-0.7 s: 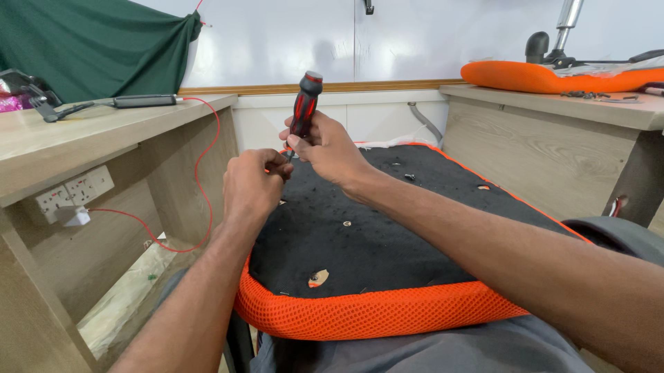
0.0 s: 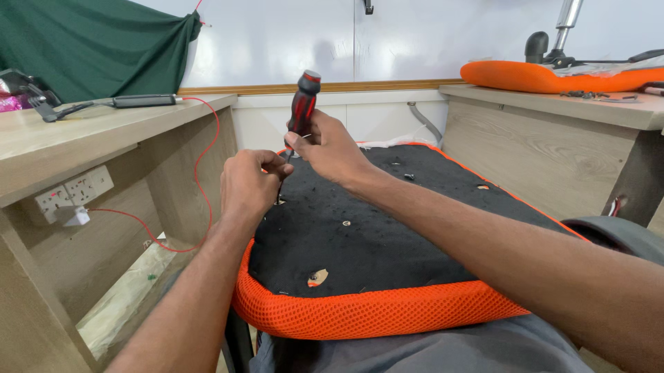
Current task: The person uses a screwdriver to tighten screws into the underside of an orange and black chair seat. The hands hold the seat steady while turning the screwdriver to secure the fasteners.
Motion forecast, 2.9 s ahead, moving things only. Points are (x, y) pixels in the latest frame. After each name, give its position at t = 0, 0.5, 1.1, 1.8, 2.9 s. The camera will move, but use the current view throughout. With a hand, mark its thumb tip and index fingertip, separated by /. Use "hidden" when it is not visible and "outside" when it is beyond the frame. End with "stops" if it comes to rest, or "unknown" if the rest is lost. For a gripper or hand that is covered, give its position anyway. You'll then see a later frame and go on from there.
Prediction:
right hand: (288, 136)/(290, 131) (288, 135)/(299, 137) (290, 143)/(289, 126) (289, 139)/(290, 125) (289, 143)/(301, 144)

